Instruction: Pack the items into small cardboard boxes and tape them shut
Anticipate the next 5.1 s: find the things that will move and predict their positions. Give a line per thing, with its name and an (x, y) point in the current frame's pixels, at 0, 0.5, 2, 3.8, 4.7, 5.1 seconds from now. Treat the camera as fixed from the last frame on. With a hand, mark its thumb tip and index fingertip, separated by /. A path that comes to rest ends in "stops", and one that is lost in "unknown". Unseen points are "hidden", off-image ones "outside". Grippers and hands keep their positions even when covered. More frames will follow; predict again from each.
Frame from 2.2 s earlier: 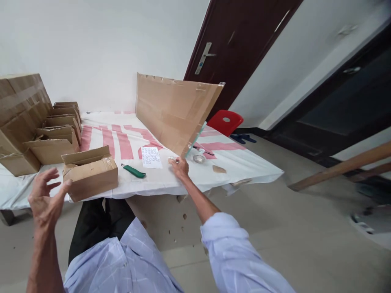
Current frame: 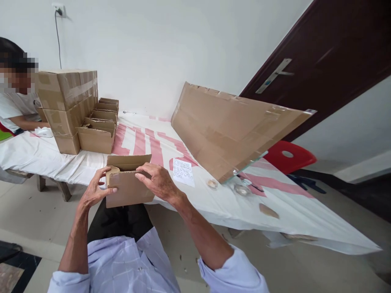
small open cardboard box: (129, 182) (131, 183) (132, 182) (136, 178) (137, 181) (139, 182)
crumpled wad of tape: (212, 184) (212, 184) (212, 184) (213, 177) (215, 179) (220, 178)
left hand: (116, 188)/(111, 170) (118, 184)/(116, 171) (118, 178)/(116, 172) (119, 174)/(115, 169) (120, 188)/(112, 162) (121, 191)/(116, 163)
right hand: (137, 174)/(135, 174) (124, 175)/(119, 169) (143, 164)/(142, 168) (216, 177)/(211, 175) (214, 180)/(213, 176) (180, 171)/(174, 166)

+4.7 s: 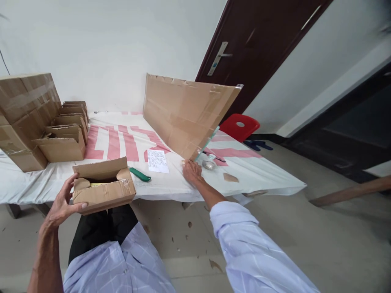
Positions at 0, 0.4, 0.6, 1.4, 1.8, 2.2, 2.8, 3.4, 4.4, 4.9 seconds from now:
small open cardboard box: (104, 189) (106, 190) (104, 191) (106, 192) (106, 192) (105, 192) (106, 191) (105, 192) (108, 203) (105, 199)
yellow snack box: hidden hidden hidden hidden hidden (101, 184) hidden hidden (108, 202) (109, 199)
left hand: (87, 201)/(78, 174) (89, 203)/(82, 175) (90, 203)/(84, 176) (91, 194)/(89, 180) (91, 194)/(90, 181) (90, 187)/(89, 193) (89, 185)/(89, 193) (95, 196)/(92, 191) (100, 218)/(95, 183) (96, 212)/(88, 184)
right hand: (184, 166)/(183, 162) (147, 167)/(142, 163) (127, 184)/(120, 180) (127, 180)/(126, 185) (127, 182)/(127, 188) (126, 176)/(124, 182) (125, 176)/(126, 183) (129, 182)/(126, 185) (123, 214)/(123, 219) (120, 212)/(112, 213)

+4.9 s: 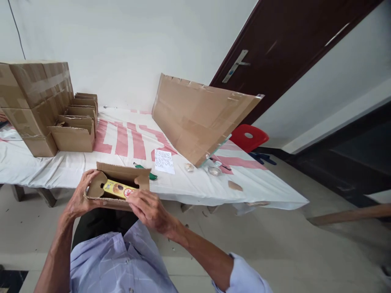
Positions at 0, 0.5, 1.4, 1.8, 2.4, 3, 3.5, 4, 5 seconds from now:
small open cardboard box: (117, 189) (112, 183) (114, 181) (115, 181) (109, 146) (113, 147) stops
yellow snack box: (120, 190) (112, 181) (120, 180) (119, 170) (139, 161) (116, 179) (124, 171) (115, 161) (107, 152)
left hand: (105, 200)/(100, 173) (100, 197)/(95, 171) (104, 195)/(96, 167) (104, 191)/(95, 163) (105, 155)/(95, 142) (103, 176)/(105, 171) (99, 174)/(95, 161) (93, 164)/(94, 153) (83, 154)/(92, 154)
right hand: (131, 202)/(123, 202) (121, 183)/(119, 187) (132, 186)/(135, 177) (131, 175)/(128, 169) (156, 155)/(152, 149) (127, 170)/(125, 168) (128, 177)/(127, 171) (131, 170)/(134, 157) (128, 159)/(131, 142)

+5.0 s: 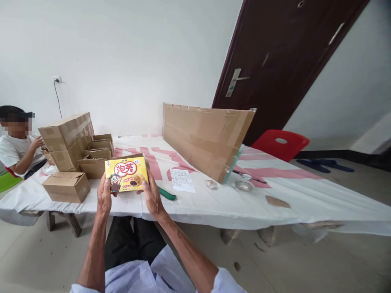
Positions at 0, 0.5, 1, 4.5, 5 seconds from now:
small open cardboard box: (127, 157) (127, 157) (127, 157) (118, 163) (111, 156)
yellow snack box: (126, 175) (127, 173) (129, 196) (108, 152) hidden
left hand: (109, 177)/(115, 177) (108, 173)/(113, 169) (123, 199)/(121, 196) (115, 181)/(112, 184) unknown
right hand: (144, 180)/(145, 165) (144, 177)/(146, 162) (141, 198)/(141, 186) (123, 175)/(131, 158) (126, 190)/(123, 180)

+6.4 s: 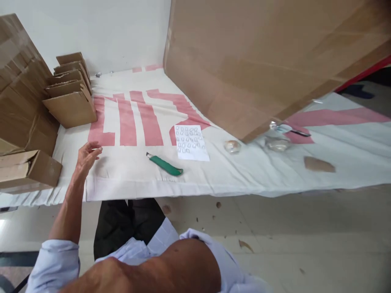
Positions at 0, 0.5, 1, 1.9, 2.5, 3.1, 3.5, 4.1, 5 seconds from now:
small closed cardboard box: (26, 171) (26, 171) (58, 172) (114, 175) (127, 171) (126, 172) (126, 177) (121, 181) (123, 178)
left hand: (101, 149)/(97, 144) (82, 184)/(81, 179) unknown

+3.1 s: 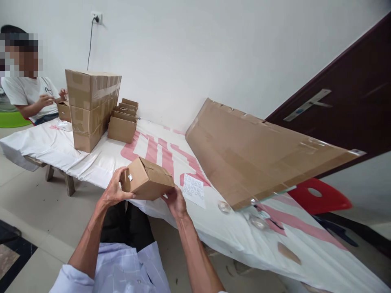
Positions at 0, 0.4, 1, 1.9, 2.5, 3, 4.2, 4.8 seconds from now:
small closed cardboard box: (148, 179) (151, 179) (148, 179) (149, 178) (149, 179) (140, 176) (135, 176) (131, 177)
left hand: (135, 196)/(129, 168) (143, 196)/(136, 171) (151, 198)/(145, 173) (151, 199)/(146, 174) (152, 199)/(146, 172) (130, 185)/(123, 164) (130, 186)/(122, 163) (127, 187)/(119, 162)
right hand: (173, 185)/(166, 185) (185, 178)/(182, 173) (150, 178)/(148, 179) (150, 177)/(151, 182) (149, 172)/(149, 178) (217, 178)/(214, 182) (198, 191)/(196, 194) (204, 194)/(198, 190)

